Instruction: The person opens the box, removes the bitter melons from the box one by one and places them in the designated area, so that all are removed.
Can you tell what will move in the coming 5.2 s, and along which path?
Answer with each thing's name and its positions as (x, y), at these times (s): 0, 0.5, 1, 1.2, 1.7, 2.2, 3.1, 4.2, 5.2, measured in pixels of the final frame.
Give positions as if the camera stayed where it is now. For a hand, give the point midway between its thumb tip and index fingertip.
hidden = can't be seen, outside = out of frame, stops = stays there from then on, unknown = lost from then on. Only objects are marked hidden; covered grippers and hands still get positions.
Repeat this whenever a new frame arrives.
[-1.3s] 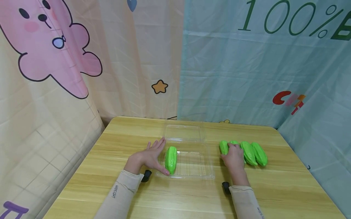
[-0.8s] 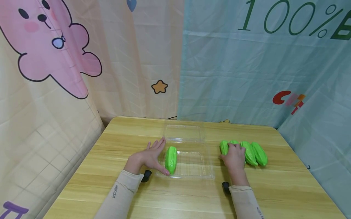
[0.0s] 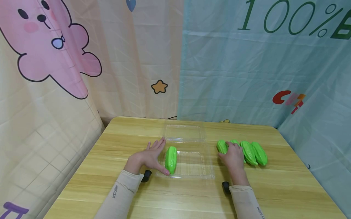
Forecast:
right hand: (223, 149) (225, 148) (221, 139) (216, 137) (202, 139) (192, 145) (179, 156) (175, 160) (172, 160)

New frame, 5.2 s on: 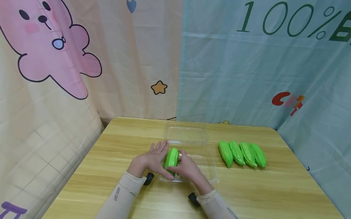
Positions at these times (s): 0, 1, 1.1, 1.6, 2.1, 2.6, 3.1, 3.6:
green bitter melon: (172, 161) (182, 153) (183, 152) (193, 144) (202, 142) (211, 142) (214, 145) (214, 148)
right hand: (171, 160) (181, 151) (183, 149) (194, 144) (204, 142) (212, 143) (215, 146) (216, 150)

